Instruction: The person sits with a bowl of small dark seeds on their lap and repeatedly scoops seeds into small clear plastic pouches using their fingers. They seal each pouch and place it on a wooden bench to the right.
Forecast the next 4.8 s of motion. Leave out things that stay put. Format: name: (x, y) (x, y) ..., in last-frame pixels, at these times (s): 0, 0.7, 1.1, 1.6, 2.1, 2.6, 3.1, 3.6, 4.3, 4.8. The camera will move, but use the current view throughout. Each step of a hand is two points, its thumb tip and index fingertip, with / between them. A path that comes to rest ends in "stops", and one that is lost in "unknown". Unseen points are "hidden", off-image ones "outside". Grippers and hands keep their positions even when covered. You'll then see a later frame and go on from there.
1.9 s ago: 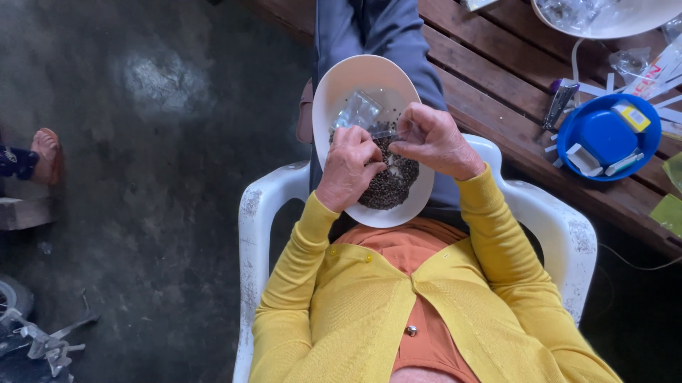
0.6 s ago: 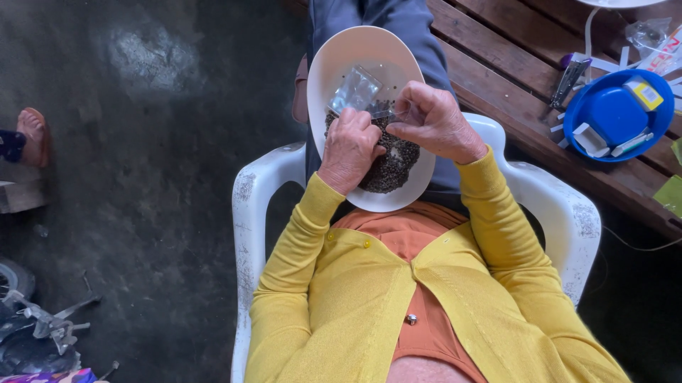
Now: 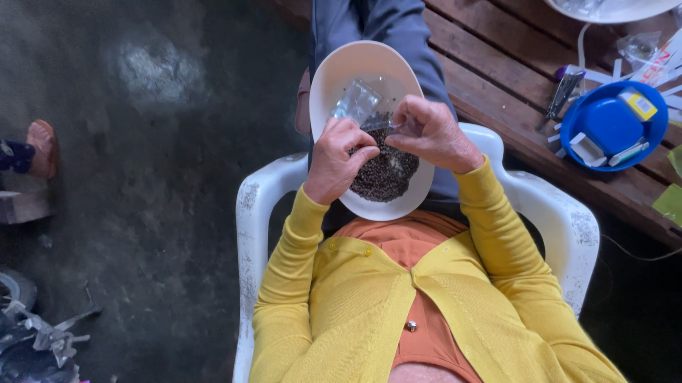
left hand: (381, 144)/(374, 146) (382, 116)/(389, 114) (392, 158)/(392, 140) (389, 151)/(379, 149) (382, 128)/(379, 129) (380, 123)/(385, 120) (377, 165)/(367, 154) (373, 161)/(356, 153) (371, 146)/(363, 151) (375, 142)/(361, 144)

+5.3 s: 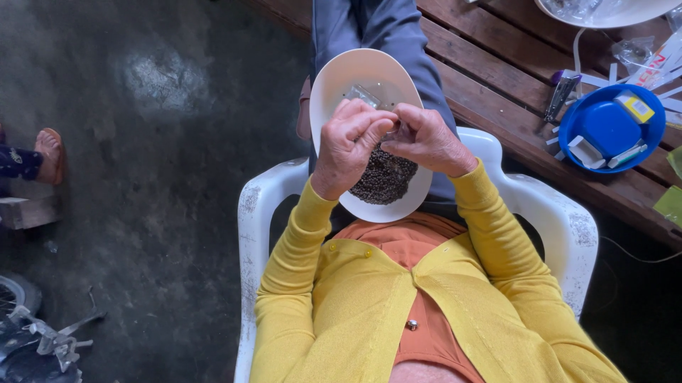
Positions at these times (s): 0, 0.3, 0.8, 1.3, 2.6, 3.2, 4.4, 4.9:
small clear plastic pouch: (395, 133) (383, 128) (382, 128) (384, 129) (387, 129) (388, 128) (395, 128) (389, 127)
left hand: (389, 117)/(397, 116) (381, 149)/(376, 142) (382, 155)/(373, 156) (387, 148)/(367, 152) (383, 160)/(379, 147) (385, 149)/(378, 151) (381, 117)/(388, 114) (391, 155)/(387, 149)

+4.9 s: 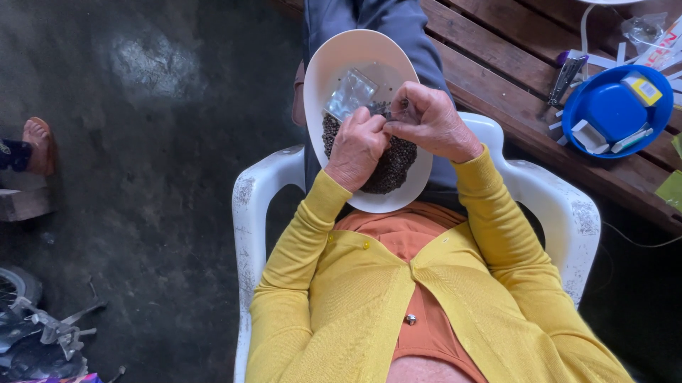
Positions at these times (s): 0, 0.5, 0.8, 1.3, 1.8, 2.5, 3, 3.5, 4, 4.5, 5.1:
small clear plastic pouch: (387, 113) (386, 113) (389, 113) (394, 116) (396, 109) (380, 127) (387, 115) (384, 122) (386, 133) stops
left hand: (389, 142)/(385, 136) (386, 151)/(373, 144) (377, 131)/(370, 137) (381, 104)/(378, 116) (409, 129)/(384, 104) (387, 103)/(393, 100) (385, 121)/(382, 125) (391, 123)/(381, 121) (381, 114)/(381, 119) (378, 115)/(382, 116) (377, 123)/(377, 117)
right hand: (386, 126)/(392, 111) (387, 126)/(392, 111) (386, 127)/(391, 113) (387, 128)/(393, 113) (380, 117)/(398, 101) (379, 120)/(385, 121) (383, 102)/(385, 97) (373, 109)/(378, 106) (393, 120)/(392, 123) (401, 119)/(398, 125) (393, 130)/(391, 128)

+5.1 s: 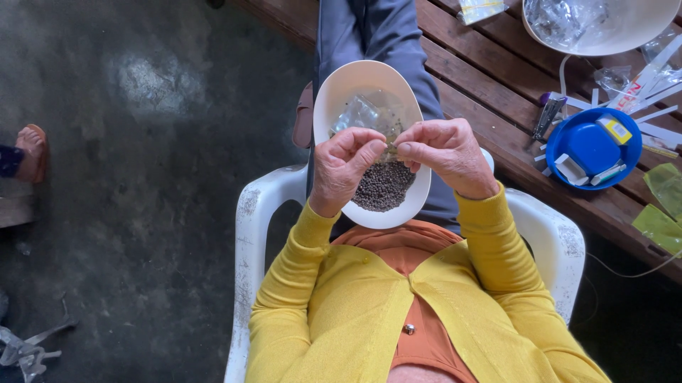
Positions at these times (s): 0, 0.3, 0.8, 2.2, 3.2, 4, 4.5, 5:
left hand: (384, 141)/(385, 136) (391, 151)/(388, 141) (391, 153)/(387, 142) (394, 156)/(388, 146) (391, 156)/(386, 142) (388, 156)/(383, 147) (386, 148)/(382, 141) (379, 143)/(380, 142)
right hand: (397, 149)/(395, 147) (394, 151)/(391, 146) (392, 154)/(391, 146) (391, 155)/(390, 145) (390, 156)/(390, 145) (388, 157)/(390, 144) (388, 160)/(389, 150) (394, 168)/(392, 158)

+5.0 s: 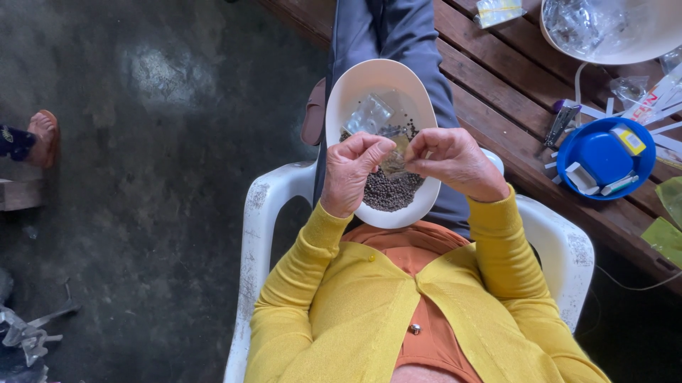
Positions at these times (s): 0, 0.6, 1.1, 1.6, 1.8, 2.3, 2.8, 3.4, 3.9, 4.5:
left hand: (393, 142)/(393, 141) (403, 141)/(403, 136) (398, 136)/(402, 134) (406, 149)/(402, 137) (407, 150)/(403, 137) (400, 141)/(401, 135) (395, 145)/(399, 145) (402, 150)/(396, 147) (407, 151)/(399, 146) (389, 151)/(389, 153)
right hand: (405, 169)/(404, 158) (401, 148)/(402, 148) (400, 152)/(400, 151) (406, 154)/(405, 149) (404, 156)/(403, 150) (405, 152)/(403, 140) (412, 151)/(409, 145) (407, 156)/(406, 150) (401, 157)/(401, 147) (398, 150)/(399, 151)

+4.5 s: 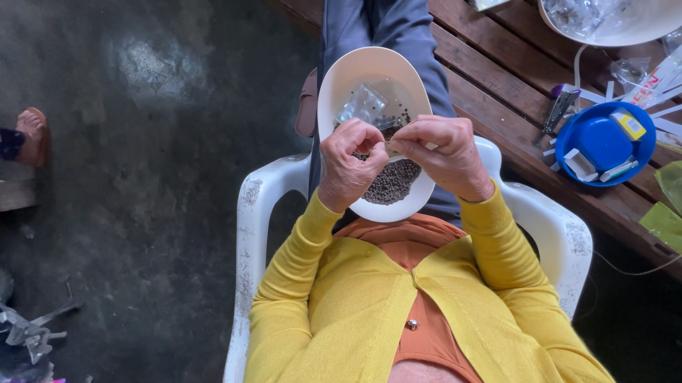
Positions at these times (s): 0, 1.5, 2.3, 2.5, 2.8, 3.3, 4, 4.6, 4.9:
small clear plastic pouch: (391, 149) (396, 130) (533, 14) (564, 26) hidden hidden hidden hidden hidden
small clear plastic pouch: (363, 105) (363, 105) (363, 105) (363, 105) (363, 105) (349, 117) (358, 106) (373, 101) (363, 101)
left hand: (382, 142)/(382, 145) (389, 128)/(389, 126) (344, 119)/(347, 123) (329, 119)/(330, 121) (335, 113)/(340, 112) (328, 123)/(331, 119) (351, 116)/(354, 111) (365, 100)/(361, 84) (377, 116)/(384, 110)
right hand: (391, 141)/(392, 142) (398, 128)/(398, 128) (548, 18)/(544, 10) (593, 26)/(604, 16) (636, 1)/outside (372, 139)/(378, 115) (396, 118)/(395, 121) (409, 116)/(409, 128) (391, 140)/(394, 151)

